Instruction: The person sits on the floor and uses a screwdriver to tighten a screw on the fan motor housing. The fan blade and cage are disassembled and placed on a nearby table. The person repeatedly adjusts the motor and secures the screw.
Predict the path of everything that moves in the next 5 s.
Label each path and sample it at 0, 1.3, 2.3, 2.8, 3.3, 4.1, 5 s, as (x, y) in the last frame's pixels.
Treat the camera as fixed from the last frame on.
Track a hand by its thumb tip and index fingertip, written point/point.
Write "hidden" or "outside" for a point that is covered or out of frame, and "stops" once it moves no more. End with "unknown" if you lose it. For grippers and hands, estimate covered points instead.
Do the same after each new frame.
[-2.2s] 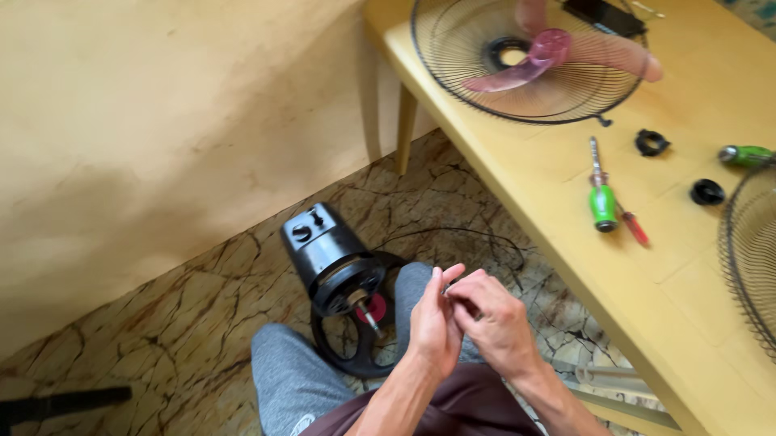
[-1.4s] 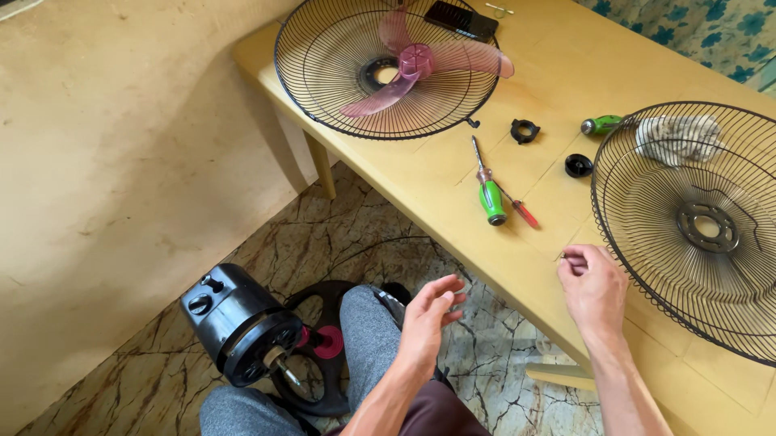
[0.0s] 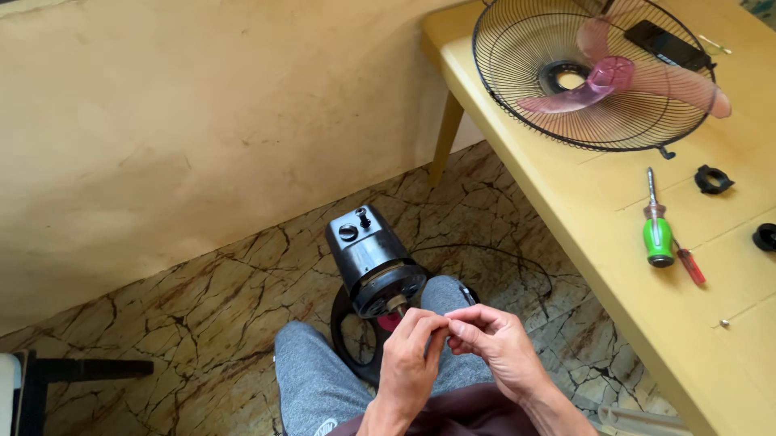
black stand fan with motor housing: (373, 260) (358, 231) (342, 208) stops
small silver screw: (445, 317) (392, 268) (370, 242) (369, 247) (370, 248) (373, 253) (377, 252)
left hand: (445, 328)/(444, 322) (374, 268)/(362, 216) (355, 239)/(339, 189) (354, 241)/(337, 193) (353, 244)/(337, 194) (356, 250)/(341, 198) (358, 249)/(342, 197)
right hand: (458, 324)/(449, 320) (398, 274)/(396, 266) (372, 247)/(373, 243) (374, 251)/(373, 247) (375, 253)/(374, 252) (376, 258)/(376, 256) (378, 256)/(380, 254)

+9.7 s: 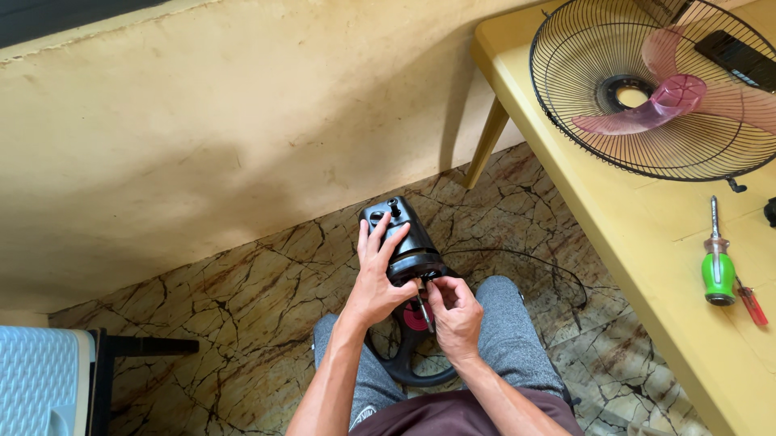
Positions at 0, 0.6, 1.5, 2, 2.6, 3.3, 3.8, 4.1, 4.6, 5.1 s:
black stand fan with motor housing: (405, 239) (405, 239) (401, 230) (385, 210) stops
small silver screw: (429, 280) (429, 280) (428, 277) (418, 252) (412, 251) stops
left hand: (415, 286)/(409, 228) (417, 285)/(409, 227) (417, 272)/(402, 218) (398, 241)/(380, 192) (400, 245)/(387, 193) stops
right hand: (430, 285)/(433, 282) (430, 283)/(434, 280) (431, 280)/(434, 279) (425, 257)/(420, 253) (417, 253)/(415, 248) stops

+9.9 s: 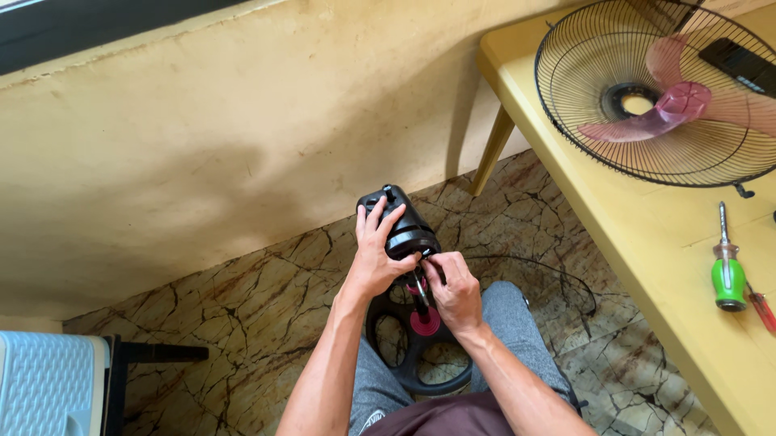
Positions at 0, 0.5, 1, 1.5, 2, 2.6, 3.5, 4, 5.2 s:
black stand fan with motor housing: (400, 224) (397, 216) (397, 242) (415, 300) (421, 328) (473, 276) (495, 224) (484, 230) outside
small silver screw: (427, 258) (427, 261) (430, 275) (455, 302) hidden hidden hidden hidden hidden
left hand: (416, 260)/(402, 209) (419, 261)/(404, 208) (422, 273)/(407, 220) (444, 311)/(429, 251) (448, 317)/(377, 255) (476, 292)/(416, 226) (487, 266)/(433, 206) (455, 282)/(422, 237) (401, 279)/(399, 280)
right hand: (426, 263)/(431, 257) (429, 264)/(434, 259) (431, 277)/(435, 275) (459, 302)/(464, 307) (478, 275)/(455, 272) (504, 249)/(461, 250) (516, 229)/(481, 234) (535, 256)/(508, 261) (471, 273)/(468, 273)

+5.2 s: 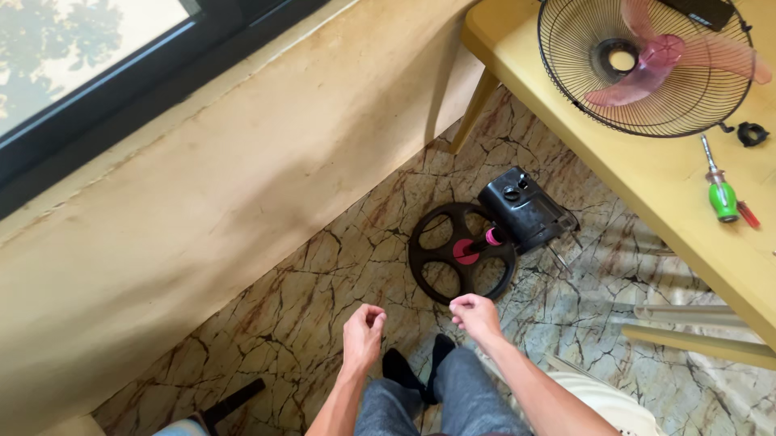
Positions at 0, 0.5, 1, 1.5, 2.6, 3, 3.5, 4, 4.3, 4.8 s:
black stand fan with motor housing: (524, 211) (524, 211) (524, 211) (524, 211) (524, 211) (524, 211) (524, 211) (524, 211) (524, 211) (449, 249)
small silver screw: hidden hidden hidden hidden (431, 253) (433, 262) (443, 245) (457, 234) (467, 225) hidden
left hand: (382, 315)/(380, 315) (389, 332)/(388, 331) (391, 318)/(388, 303) (393, 295)/(384, 269) (387, 257)/(374, 233) (390, 246)/(379, 229) (393, 246)/(384, 229) (404, 238)/(399, 227) (409, 228)/(405, 219) (444, 252)/(430, 213)
right hand: (454, 307)/(452, 306) (448, 320)/(446, 319) (445, 317)/(445, 308) (453, 326)/(446, 316) (431, 251)/(434, 247) (432, 263)/(431, 261) (446, 244)/(445, 241) (465, 238)/(462, 236) (471, 229)/(469, 227) (473, 228)/(474, 223)

